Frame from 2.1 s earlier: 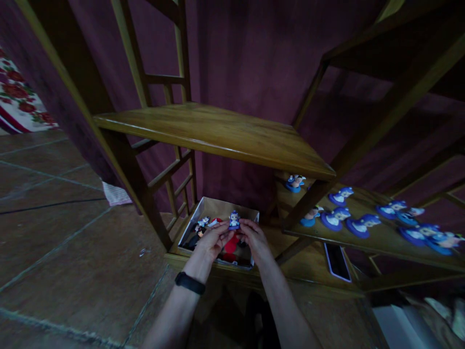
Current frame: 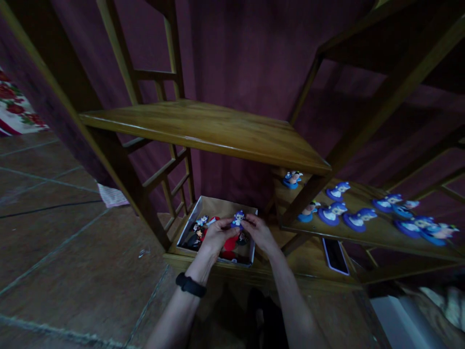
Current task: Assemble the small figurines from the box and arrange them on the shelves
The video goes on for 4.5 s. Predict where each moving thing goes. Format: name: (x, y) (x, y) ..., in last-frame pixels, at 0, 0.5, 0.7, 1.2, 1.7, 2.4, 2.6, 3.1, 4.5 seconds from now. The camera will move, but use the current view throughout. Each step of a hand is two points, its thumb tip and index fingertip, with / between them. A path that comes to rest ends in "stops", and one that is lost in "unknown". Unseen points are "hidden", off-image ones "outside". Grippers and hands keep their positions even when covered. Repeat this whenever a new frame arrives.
left hand: (242, 230)/(241, 221) (233, 222)/(233, 221) (232, 223)/(232, 222) (233, 225)/(231, 221) (235, 221)/(233, 211) (234, 220)/(233, 211) (233, 219)/(231, 210) (236, 222)/(234, 217) (236, 225)/(233, 221)

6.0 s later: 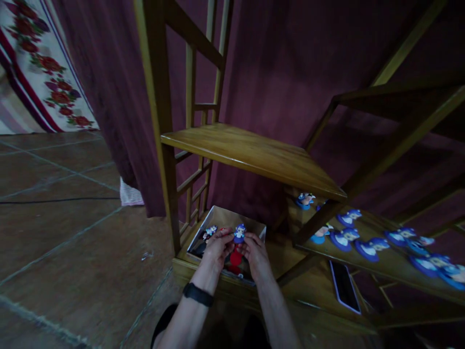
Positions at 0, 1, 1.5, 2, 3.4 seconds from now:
left hand: (235, 236)/(231, 231) (240, 235)/(238, 234) (242, 235)/(237, 236) (245, 233)/(244, 232) (245, 237)/(244, 231)

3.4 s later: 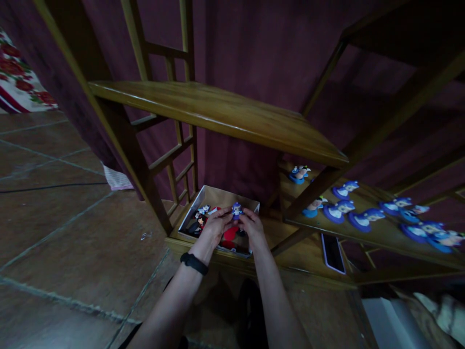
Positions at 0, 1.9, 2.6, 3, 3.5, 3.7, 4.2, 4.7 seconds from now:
left hand: (235, 215)/(234, 209) (236, 217)/(231, 212) (232, 213)/(230, 210) (232, 212)/(230, 205) (230, 210)/(229, 203) (229, 209)/(228, 204) (228, 211)/(227, 201) (231, 209)/(231, 207)

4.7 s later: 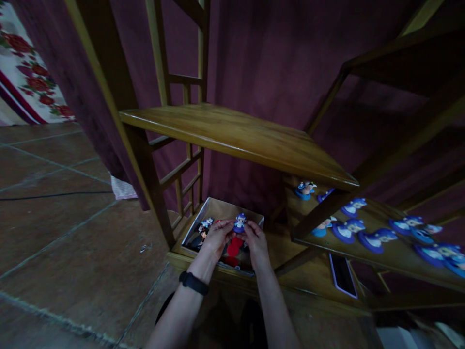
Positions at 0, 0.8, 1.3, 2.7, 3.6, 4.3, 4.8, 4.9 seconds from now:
left hand: (237, 224)/(237, 222) (239, 227)/(237, 223) (245, 232)/(240, 220) (232, 224)/(230, 225) (235, 228)/(235, 226) (232, 229)/(232, 226) (240, 232)/(236, 225) (241, 233)/(236, 225)

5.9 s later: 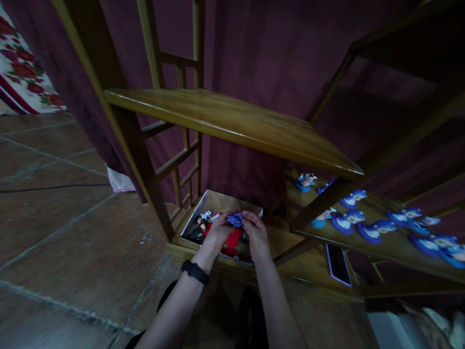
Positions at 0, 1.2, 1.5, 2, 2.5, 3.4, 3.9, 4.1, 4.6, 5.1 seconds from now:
left hand: (238, 230)/(239, 213) (235, 219)/(233, 218) (234, 221)/(232, 215) (235, 220)/(234, 214) (231, 216)/(232, 213) (239, 219)/(237, 216) (240, 217)/(237, 217) (240, 216)/(236, 219) (238, 217)/(234, 219) (236, 218)/(233, 219)

